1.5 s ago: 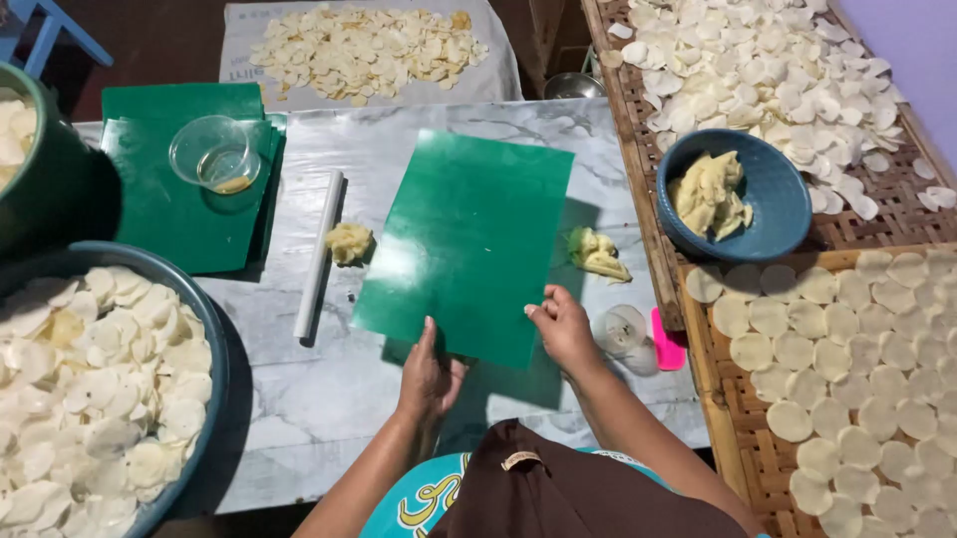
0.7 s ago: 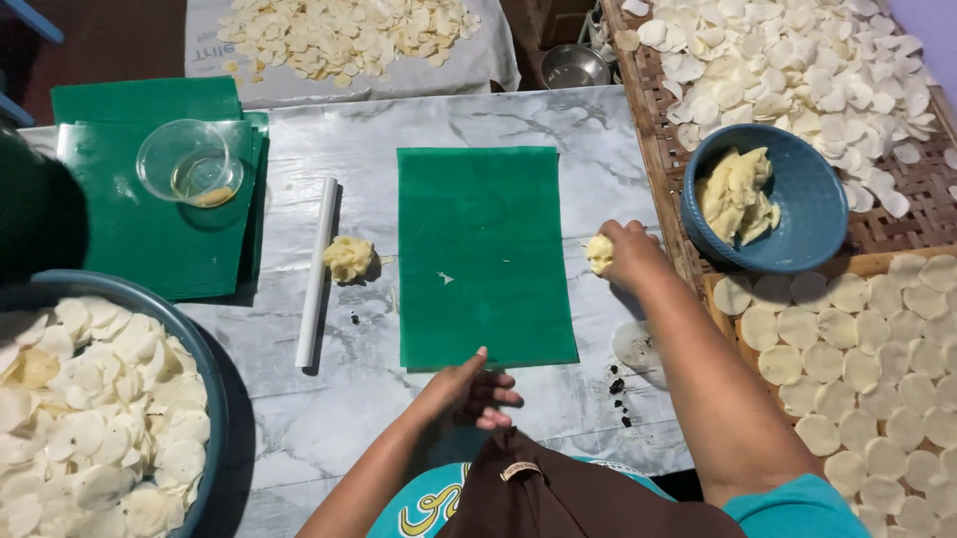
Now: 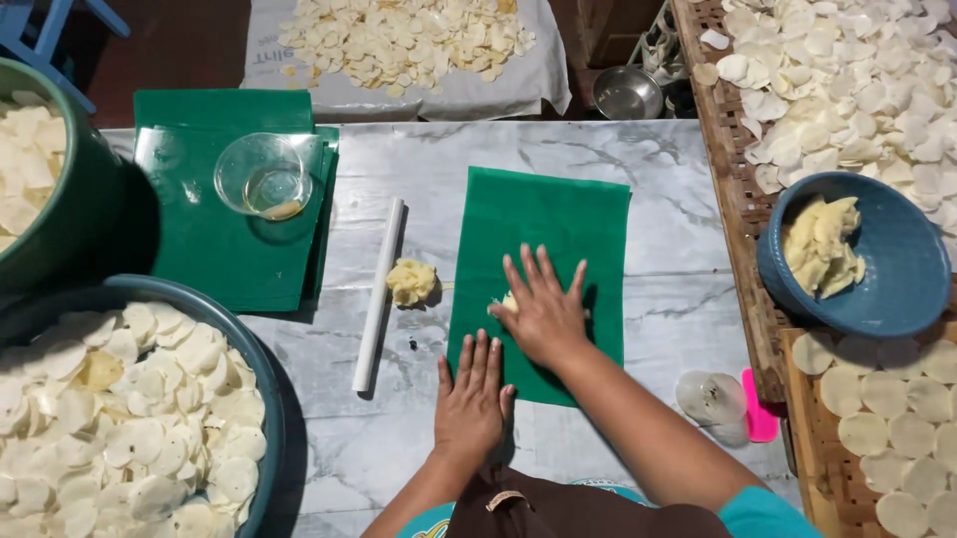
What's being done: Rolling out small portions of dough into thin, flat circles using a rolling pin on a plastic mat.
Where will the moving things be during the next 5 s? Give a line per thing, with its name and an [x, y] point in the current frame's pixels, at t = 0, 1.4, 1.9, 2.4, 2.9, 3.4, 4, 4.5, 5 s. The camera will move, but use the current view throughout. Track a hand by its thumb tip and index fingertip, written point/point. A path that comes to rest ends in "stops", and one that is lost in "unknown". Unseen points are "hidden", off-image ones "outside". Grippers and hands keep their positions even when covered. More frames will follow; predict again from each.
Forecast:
elongated piece of pale yellow dough: [526, 305] [545, 291] stops
white pipe rolling pin: [380, 294] [384, 279] [374, 275] [541, 308] [546, 309] [546, 311] [552, 278] [566, 242] [564, 281]
left hand: [511, 386]/[495, 341] [376, 345]/[361, 325] [367, 358]/[346, 334] [497, 316]/[510, 299] [509, 304]/[501, 268] [517, 314]/[504, 270] [528, 278]/[517, 235] [526, 289]/[511, 241] [559, 369]/[522, 318]
right hand: [490, 306]/[506, 259] [685, 391]/[693, 350] [647, 344]/[645, 335] [574, 312]/[582, 284] [577, 302]/[595, 270] [578, 332]/[592, 294] [588, 302]/[613, 266] [618, 240]/[622, 260] [611, 272]/[627, 290]

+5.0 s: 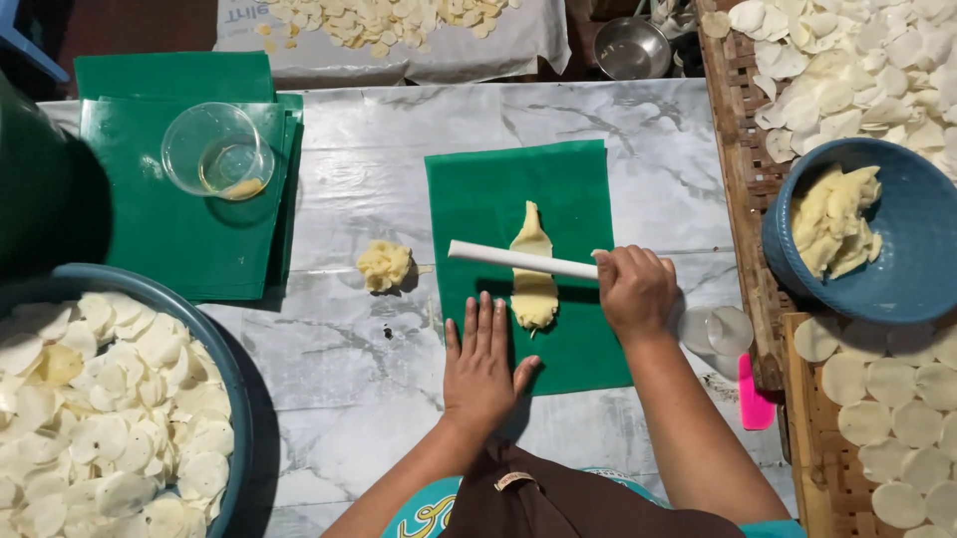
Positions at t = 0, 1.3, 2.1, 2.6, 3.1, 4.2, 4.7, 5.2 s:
white pipe rolling pin: [544, 265] [542, 325] [539, 329] [538, 293] [535, 290] [533, 293] [540, 342] [535, 280]
left hand: [539, 358]/[500, 304] [487, 326]/[478, 291] [506, 322]/[485, 277] [497, 280]/[482, 238] [498, 268]/[481, 224] [493, 251]/[466, 209] [496, 370]/[477, 325] [494, 236]/[470, 196]
right hand: [596, 253]/[614, 272] [589, 334]/[585, 301] [572, 322]/[579, 281] [573, 296]/[589, 255] [562, 277]/[592, 233] [556, 248]/[579, 206] [569, 373]/[587, 325] [553, 235]/[573, 192]

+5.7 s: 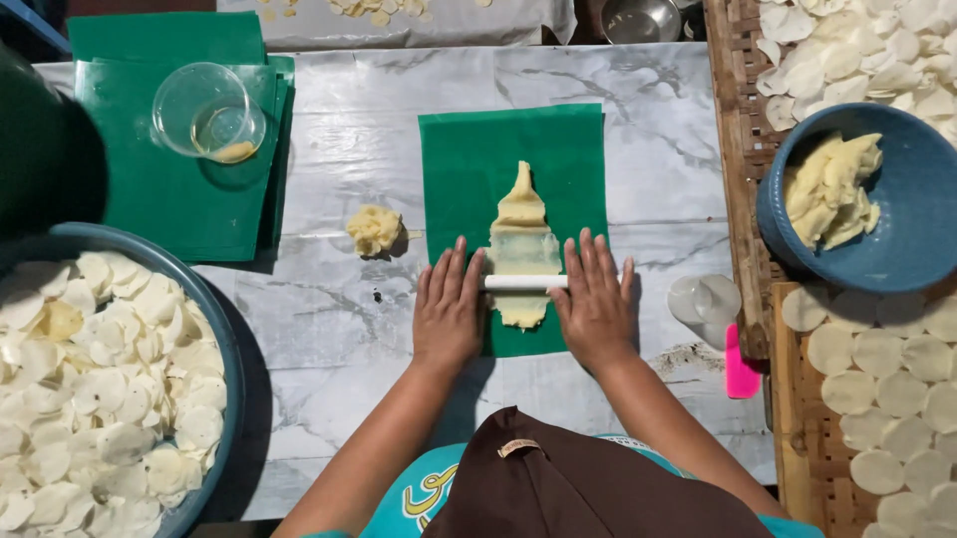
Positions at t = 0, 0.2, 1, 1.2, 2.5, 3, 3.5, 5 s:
white pipe rolling pin: [526, 281] [529, 285] [528, 279] [531, 291] [533, 302] [530, 302] [531, 302] [528, 310]
left hand: [488, 299]/[481, 253] [469, 300]/[477, 281] [450, 286]/[461, 269] [471, 297]/[479, 277] [484, 309]/[472, 266] [484, 314]/[474, 274] [484, 314]/[473, 272] [477, 331]/[465, 287]
right hand: [551, 288]/[567, 243] [542, 333]/[547, 301] [624, 242]/[627, 210] [557, 275]/[565, 234] [551, 311]/[576, 263] [541, 284]/[545, 284] [539, 273]/[547, 274] [551, 331]/[570, 285]

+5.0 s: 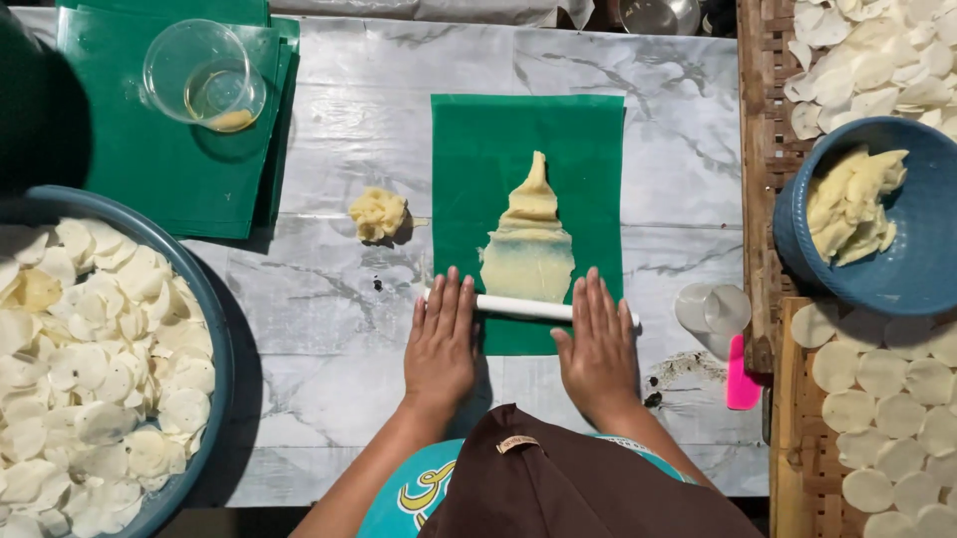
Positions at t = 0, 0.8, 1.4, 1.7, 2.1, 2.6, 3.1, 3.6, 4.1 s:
white pipe rolling pin: [532, 308] [540, 250] [545, 235] [537, 222] [534, 211] [531, 247] [527, 220] [539, 244] [538, 260]
left hand: [478, 326]/[469, 280] [519, 258]/[497, 239] [499, 244]/[497, 223] [504, 213]/[494, 169] [500, 173]/[482, 133] [481, 258]/[477, 210] [520, 258]/[505, 211] [484, 271]/[482, 239] [487, 257]/[475, 216]
right hand: [555, 330]/[578, 284] [540, 160]/[540, 164] [582, 219]/[588, 217] [565, 208]/[584, 173] [561, 174]/[595, 138] [575, 261]/[574, 226] [578, 213]/[596, 237] [604, 275]/[605, 251] [572, 263]/[592, 216]

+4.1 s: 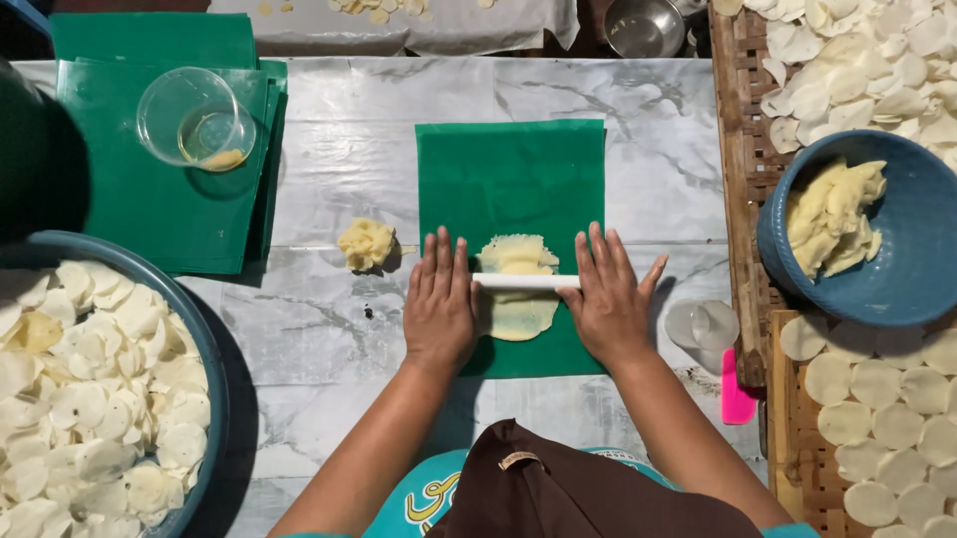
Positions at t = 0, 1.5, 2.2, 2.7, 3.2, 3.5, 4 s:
white pipe rolling pin: [526, 281] [523, 270] [517, 256] [513, 244] [516, 211] [513, 229] [514, 212]
left hand: [476, 280]/[462, 240] [469, 276]/[479, 254] [468, 214]/[458, 169] [473, 240]/[456, 196] [475, 151]/[456, 112] [481, 194]/[459, 151] [476, 188]/[462, 151]
right hand: [560, 283]/[578, 236] [568, 286]/[566, 254] [552, 213]/[563, 171] [538, 250]/[566, 205] [545, 146]/[571, 111] [542, 205]/[565, 161] [555, 228]/[571, 182]

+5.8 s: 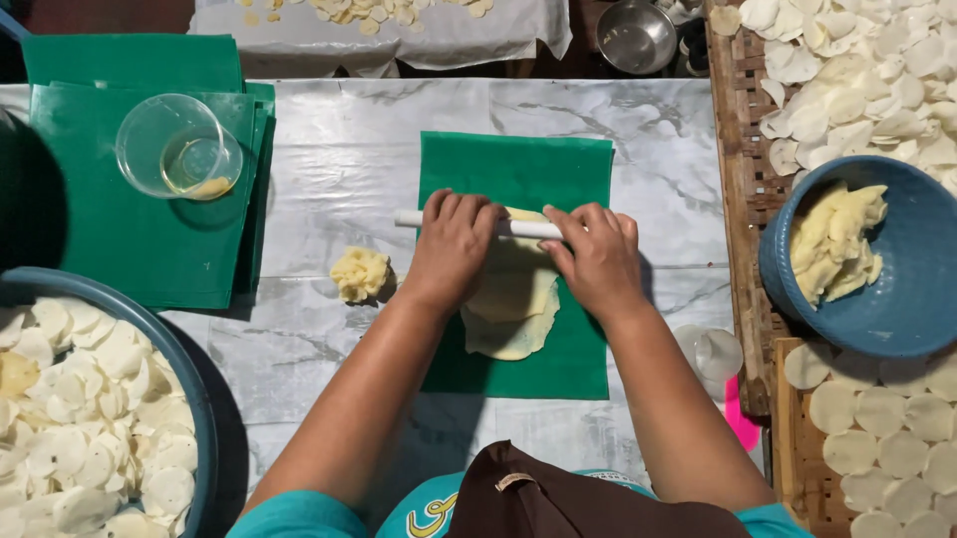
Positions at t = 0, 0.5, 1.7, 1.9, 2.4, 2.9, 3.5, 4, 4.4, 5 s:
white pipe rolling pin: [498, 226] [505, 225] [506, 276] [507, 300] [506, 306] [506, 306] [512, 302] [514, 317] [515, 331] [512, 295]
left hand: [497, 222]/[500, 213] [495, 239]/[494, 191] [474, 246]/[455, 203] [481, 320]/[459, 265] [488, 395]/[495, 379] [506, 394]/[509, 389] [471, 274]/[450, 230] [465, 282]/[437, 237] [471, 310]/[452, 264] [464, 229]/[444, 184]
right hand: [548, 245]/[549, 215] [536, 253]/[556, 204] [548, 251]/[567, 209] [545, 298]/[561, 249] [553, 415]/[561, 363] [607, 378]/[578, 363] [545, 245]/[561, 206] [560, 273]/[579, 234] [550, 305]/[565, 263] [540, 241]/[561, 196]

